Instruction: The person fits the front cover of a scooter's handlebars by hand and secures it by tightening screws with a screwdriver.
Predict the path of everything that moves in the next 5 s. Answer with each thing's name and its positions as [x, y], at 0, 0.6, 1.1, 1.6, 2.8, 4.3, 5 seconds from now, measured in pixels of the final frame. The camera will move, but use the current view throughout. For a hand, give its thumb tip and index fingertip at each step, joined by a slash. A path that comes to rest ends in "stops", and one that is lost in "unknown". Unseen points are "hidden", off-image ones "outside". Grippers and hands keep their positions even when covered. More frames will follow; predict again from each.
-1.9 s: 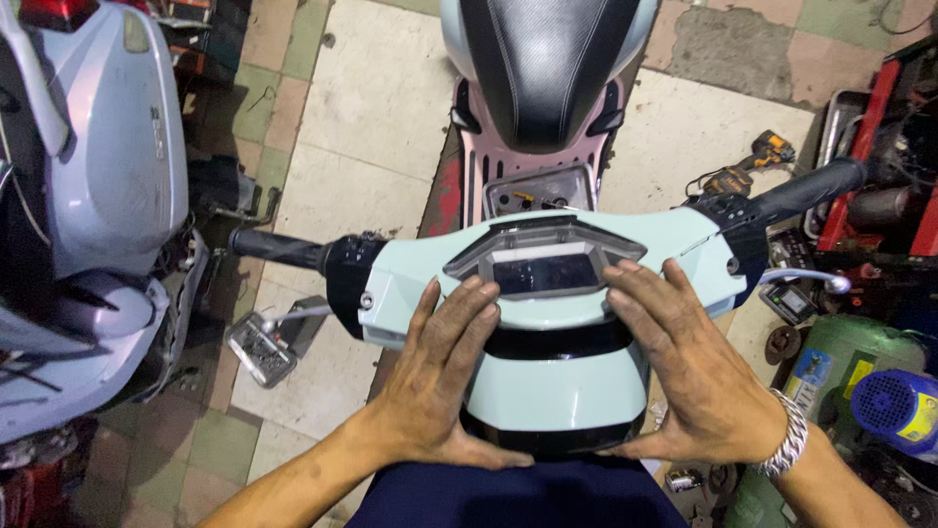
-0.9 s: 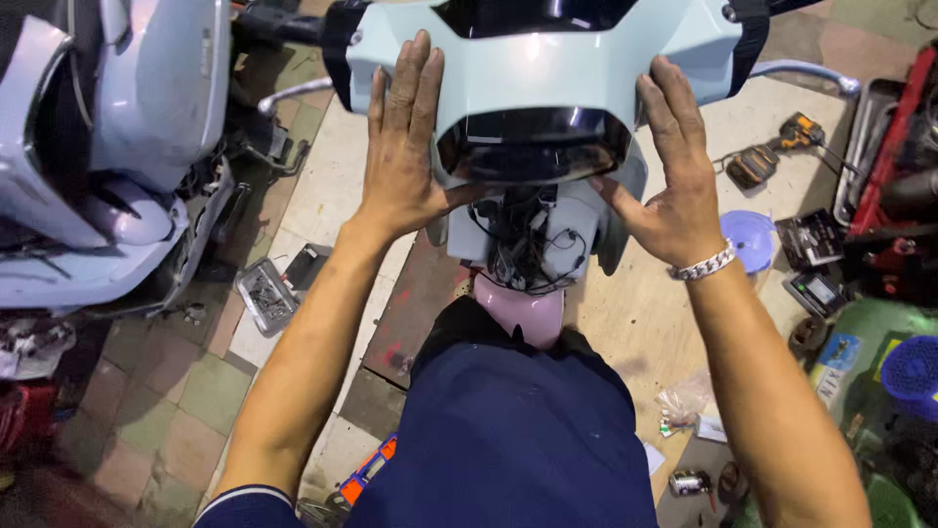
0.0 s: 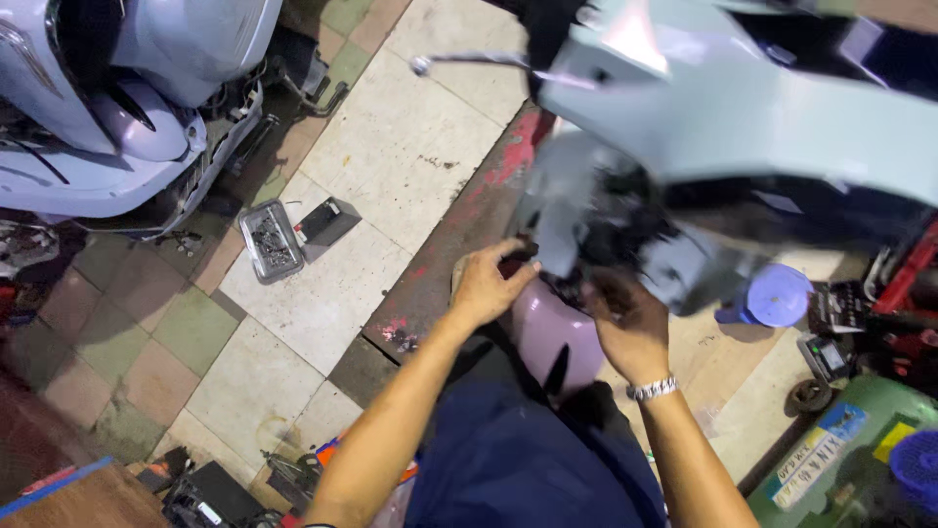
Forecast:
pale mint handlebar front cover: [791, 125] [791, 125] [791, 125] [791, 125] outside [810, 8] [791, 9]
yellow-handled screwdriver: [643, 119] [643, 119] [632, 131] [564, 87] hidden hidden hidden
black-handled screwdriver: hidden hidden hidden hidden [763, 260] [838, 248] [830, 241]
left hand: [536, 266]/[531, 247] [539, 182]/[537, 175] [619, 144]/[625, 139] [543, 110]/[545, 106] [831, 165]/[927, 54] [813, 192]/[912, 86] [793, 202]/[902, 92]
right hand: [586, 289]/[591, 274] [516, 172]/[533, 155] [534, 165]/[557, 146] [514, 194]/[532, 179] [749, 273]/[759, 242] [830, 271]/[836, 237] [825, 267]/[833, 232]

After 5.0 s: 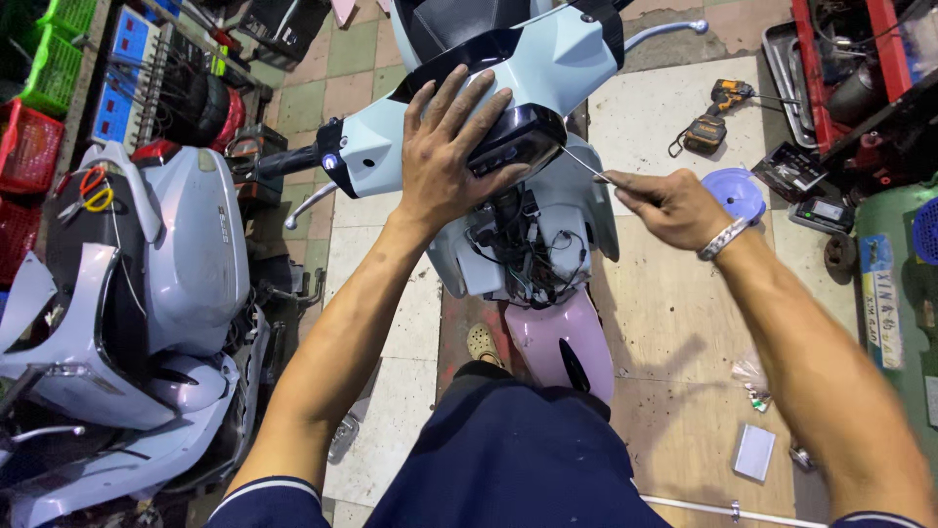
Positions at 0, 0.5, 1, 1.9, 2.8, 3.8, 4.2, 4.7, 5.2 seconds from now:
pale mint handlebar front cover: [495, 85] [484, 95] [496, 105] [488, 105] [491, 106] [494, 110] [489, 110] [489, 111] [491, 117]
black-handled screwdriver: [608, 180] [606, 218] [605, 219] [567, 219] [594, 204] [577, 215] [589, 213] [586, 206] [612, 193]
left hand: [528, 169]/[507, 91] [509, 195]/[482, 98] [463, 217]/[432, 135] [459, 225]/[422, 148] [463, 225]/[426, 149] [462, 230]/[425, 151] [462, 228]/[423, 149] [463, 229]/[423, 150] [460, 238]/[427, 159]
right hand: [620, 197]/[605, 174] [607, 236]/[603, 211] [607, 233]/[603, 206] [559, 236]/[568, 212] [598, 221]/[591, 208] [573, 232]/[579, 205] [590, 239]/[593, 210] [590, 222]/[590, 201] [631, 209]/[612, 191]

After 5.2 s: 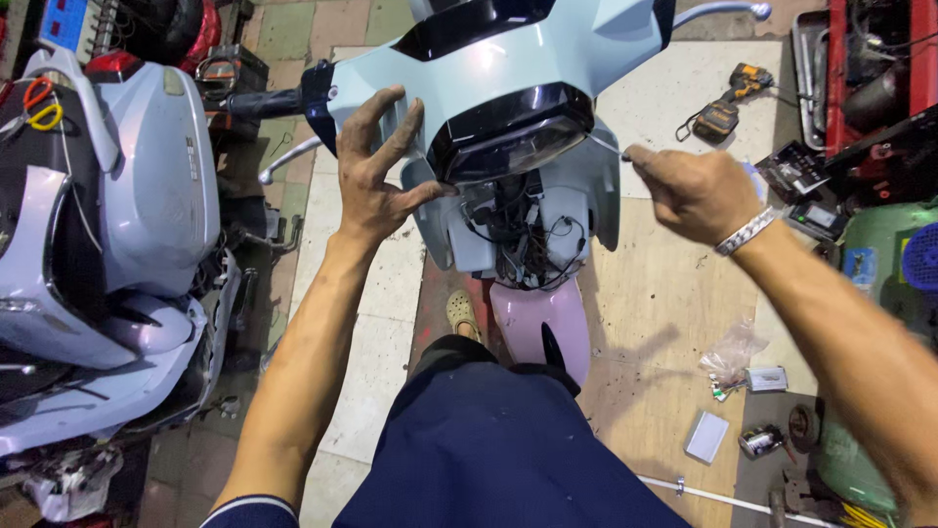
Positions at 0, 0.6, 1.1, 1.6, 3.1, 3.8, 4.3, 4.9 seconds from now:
pale mint handlebar front cover: [495, 62] [507, 77] [491, 74] [490, 84] outside outside stops
black-handled screwdriver: [627, 157] [630, 207] [594, 187] [601, 183] [623, 165] [725, 122] hidden hidden
left hand: [458, 201]/[423, 109] [469, 205]/[426, 108] [466, 207]/[410, 106] [466, 204]/[411, 112] [434, 101]/[465, 91] [545, 88]/[549, 95] [635, 61]/[639, 78] [561, 80]/[559, 93]
right hand: [646, 177]/[628, 156] [632, 223]/[631, 206] [562, 190]/[585, 137] [572, 189]/[582, 154] [589, 165]/[580, 121] [687, 82]/[654, 118] [623, 33]/[615, 57] outside

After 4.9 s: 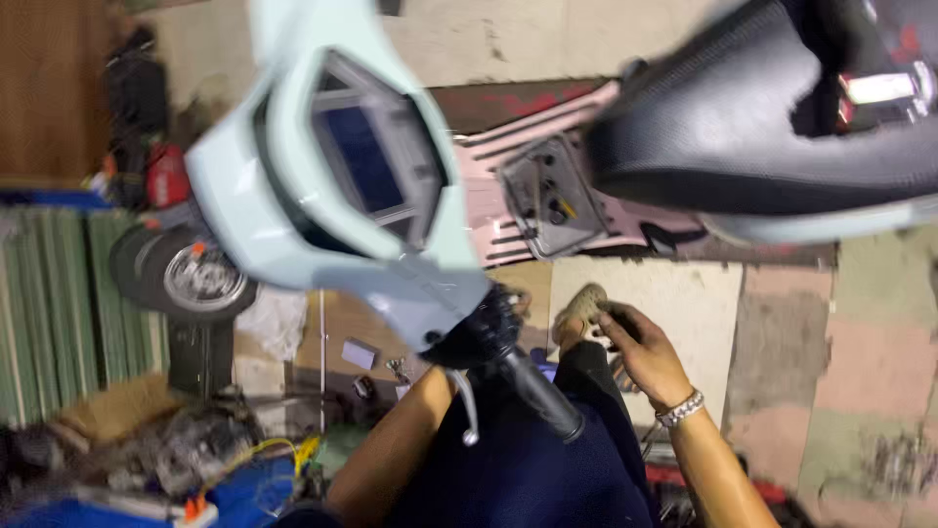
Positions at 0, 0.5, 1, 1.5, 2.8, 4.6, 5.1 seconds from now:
pale mint handlebar front cover: [252, 213] [250, 195] [258, 186] [264, 183] [380, 291] [314, 233] [320, 265]
left hand: [520, 291]/[520, 287] [396, 296]/[405, 265] [391, 295]/[411, 261] [395, 295]/[410, 262] [405, 304]/[386, 306] [393, 177]/[283, 166] [384, 245]/[302, 249]
right hand: [605, 320]/[599, 311] [445, 268]/[455, 250] [454, 269]/[465, 246] [433, 287]/[429, 248] [481, 231]/[488, 208] [397, 198]/[392, 197] [408, 198]/[414, 197]

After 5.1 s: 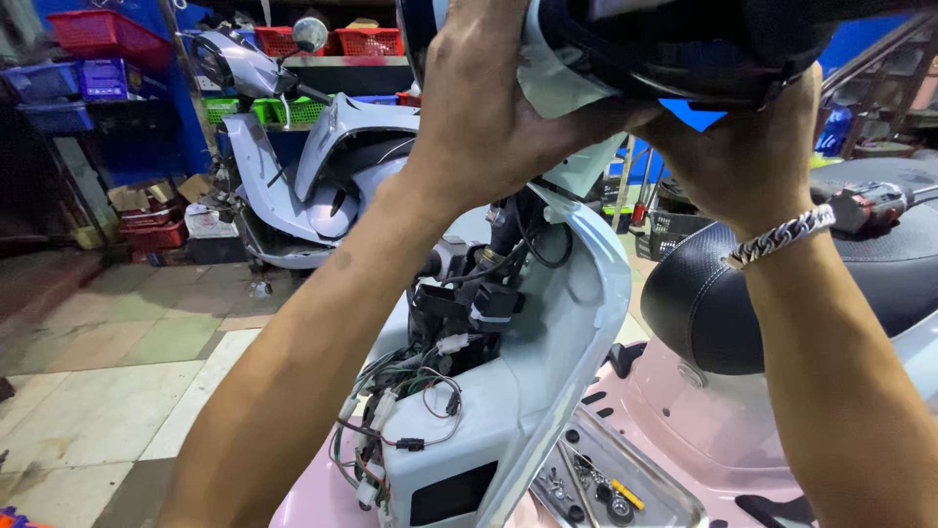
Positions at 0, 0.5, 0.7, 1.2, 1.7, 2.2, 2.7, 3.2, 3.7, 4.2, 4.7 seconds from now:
pale mint handlebar front cover: [550, 66] hidden hidden hidden [592, 135] [589, 122] [569, 130] [554, 103] [549, 94] [526, 46] [559, 38]
yellow-handled screwdriver: [617, 485] [617, 485] [610, 466] [660, 441] [826, 355] [838, 380] [901, 380] [767, 375] [750, 367] [844, 272] [779, 384]
right hand: [623, 123]/[672, 61] [654, 348]/[660, 345] [616, 465]/[616, 465] [630, 472]/[635, 460] [821, 366]/[814, 363] [815, 387]/[835, 367] [880, 365]/[859, 364] [747, 381]/[753, 363] [733, 377]/[735, 358] [802, 298]/[818, 306] [764, 390]/[761, 379]

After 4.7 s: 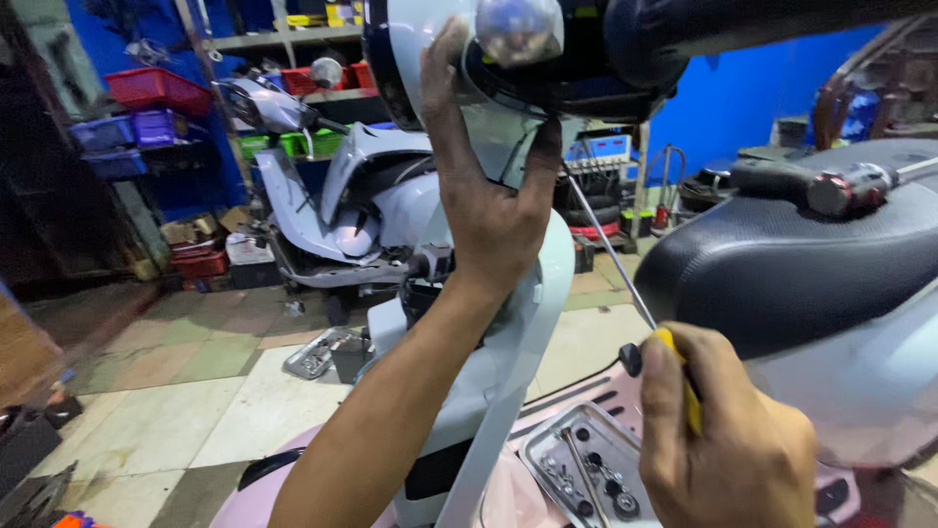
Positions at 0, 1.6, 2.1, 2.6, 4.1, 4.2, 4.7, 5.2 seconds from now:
pale mint handlebar front cover: [432, 73] hidden hidden [441, 17] [455, 44] [448, 71] [461, 131] [466, 154]
yellow-handled screwdriver: [657, 330] [447, 254] [664, 369] [691, 128] [662, 218] [681, 207] [719, 206] [689, 216]
right hand: [658, 341]/[663, 334] [411, 270]/[421, 267] [637, 305]/[596, 296] [631, 72]/[620, 62] [605, 104]/[583, 90] [617, 140]/[597, 108] [668, 193]/[630, 264] [686, 192]/[614, 271]

